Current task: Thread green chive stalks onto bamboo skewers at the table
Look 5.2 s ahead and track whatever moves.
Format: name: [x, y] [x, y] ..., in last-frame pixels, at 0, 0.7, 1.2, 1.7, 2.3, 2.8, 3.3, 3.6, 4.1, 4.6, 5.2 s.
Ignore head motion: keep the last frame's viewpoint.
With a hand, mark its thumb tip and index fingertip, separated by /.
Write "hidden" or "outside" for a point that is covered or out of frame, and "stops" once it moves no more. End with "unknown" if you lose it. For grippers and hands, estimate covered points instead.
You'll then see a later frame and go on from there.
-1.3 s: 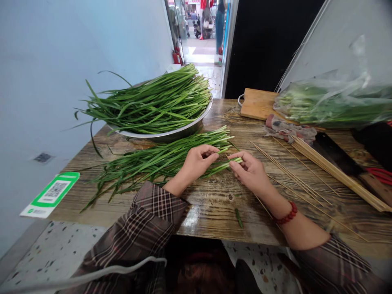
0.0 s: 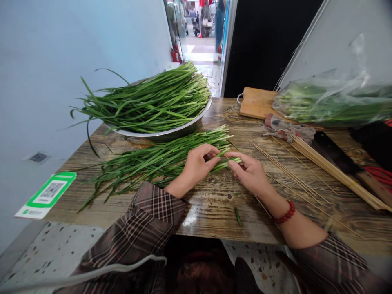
left hand: [220, 158]/[220, 156] [221, 159]/[223, 159] [218, 157]/[223, 158] [211, 156]/[213, 154] [215, 159]/[214, 158] [213, 154]/[219, 151] [218, 153]/[220, 155] [218, 156]/[222, 157] [220, 156]/[221, 158] [220, 157]/[223, 159] [221, 160]/[225, 164]
right hand: [229, 163]/[223, 157] [229, 163]/[228, 147] [228, 163]/[230, 159] [225, 165]/[227, 160] [226, 164]/[225, 159] [228, 162]/[226, 158] [227, 164]/[224, 159] [228, 163]/[224, 157] [227, 164]/[223, 158] [227, 164]/[224, 157] [227, 163]/[228, 155]

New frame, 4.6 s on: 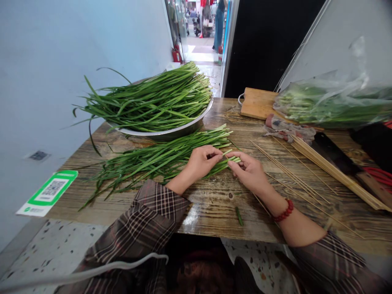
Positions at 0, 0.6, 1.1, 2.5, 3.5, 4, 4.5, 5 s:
small bunch of green chive stalks: [215, 168] [219, 167] [213, 168] [215, 167] [215, 167] [217, 167] [215, 163] [208, 159]
left hand: [222, 156]/[224, 158] [223, 160]/[226, 163] [206, 149]/[211, 150] [219, 156]/[222, 155] [220, 157]/[223, 156] [221, 158]/[225, 159] [230, 163]/[231, 165] [221, 150]/[216, 160]
right hand: [228, 163]/[226, 157] [229, 162]/[229, 155] [228, 163]/[226, 157] [229, 163]/[225, 158] [229, 162]/[225, 157] [229, 161]/[229, 150] [230, 161]/[230, 153] [230, 163]/[228, 169]

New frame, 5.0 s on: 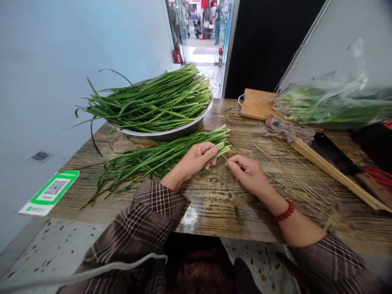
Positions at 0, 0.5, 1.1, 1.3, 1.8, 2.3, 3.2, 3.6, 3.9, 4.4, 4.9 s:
bamboo skewer: [255, 195] [252, 193] [246, 201] [245, 200] [246, 199] [248, 197] [250, 195] stops
small bunch of green chive stalks: [207, 159] [213, 165] [208, 170] [208, 171] [212, 168] [213, 170] stops
left hand: [221, 151]/[215, 160] [229, 156]/[222, 166] [209, 147]/[211, 147] [206, 151]/[208, 151] [207, 154]/[206, 156] [216, 152]/[220, 151] [218, 155]/[223, 153] [218, 157]/[223, 156] [219, 159]/[225, 158] [210, 149]/[216, 148] [213, 156]/[213, 157]
right hand: [229, 163]/[227, 169] [227, 161]/[229, 169] [229, 157]/[230, 162] [230, 159]/[231, 164] [228, 161]/[228, 160] [229, 163]/[225, 156] [229, 164]/[223, 156] [230, 163]/[229, 146] [230, 163]/[229, 151] [232, 163]/[231, 159] [230, 162]/[227, 156]

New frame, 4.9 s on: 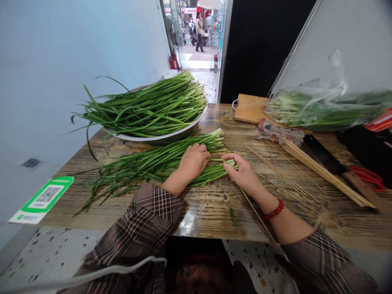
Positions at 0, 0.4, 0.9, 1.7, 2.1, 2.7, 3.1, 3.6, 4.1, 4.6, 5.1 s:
left hand: [209, 159]/[209, 160] [212, 156]/[215, 155] [216, 156]/[217, 157] [216, 157]/[218, 158] [216, 158]/[218, 159] [210, 155]/[216, 155] [210, 161]/[212, 157] [209, 155]/[214, 152] [215, 156]/[218, 157] stops
right hand: [225, 165]/[222, 159] [225, 165]/[221, 159] [225, 166]/[219, 157] [225, 166]/[219, 158] [225, 165]/[224, 149] [225, 165]/[225, 161] [225, 166]/[225, 162] [225, 165]/[223, 159] stops

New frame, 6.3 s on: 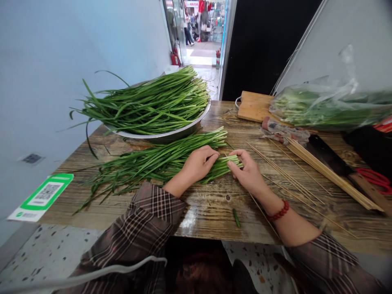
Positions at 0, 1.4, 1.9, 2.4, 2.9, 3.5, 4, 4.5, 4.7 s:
left hand: [218, 157]/[222, 160] [207, 152]/[207, 153] [211, 152]/[218, 149] [216, 152]/[218, 153] [216, 156]/[220, 156] [217, 157]/[222, 158] [219, 159]/[224, 162] [210, 151]/[212, 148] [211, 157]/[211, 152]

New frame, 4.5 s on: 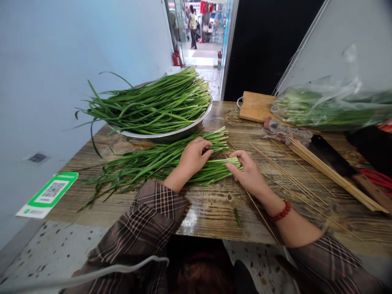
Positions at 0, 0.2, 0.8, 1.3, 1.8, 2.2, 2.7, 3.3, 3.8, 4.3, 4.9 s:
bamboo skewer: [251, 198] [250, 198] [249, 198] [249, 198] [249, 198] [250, 198] [251, 197] [251, 197] [250, 198] [251, 189] [250, 194]
small bunch of green chive stalks: [212, 170] [211, 171] [211, 172] [212, 170] [212, 171] [212, 171] [213, 171] [214, 171] [215, 172] [207, 162] [209, 164]
left hand: [212, 151]/[213, 148] [212, 157]/[212, 151] [209, 155]/[211, 156] [217, 154]/[217, 153] [219, 155]/[219, 155] [220, 156]/[219, 157] [221, 158]/[221, 159] [221, 160]/[223, 163] [227, 161]/[228, 164] [215, 147]/[208, 155] [220, 150]/[207, 159]
right hand: [227, 164]/[230, 159] [226, 165]/[229, 160] [226, 165]/[229, 159] [227, 164]/[225, 159] [227, 165]/[225, 158] [227, 165]/[224, 159] [226, 165]/[226, 159] [227, 165]/[228, 155] [228, 162]/[227, 155] [230, 165]/[227, 169] [229, 166]/[226, 172]

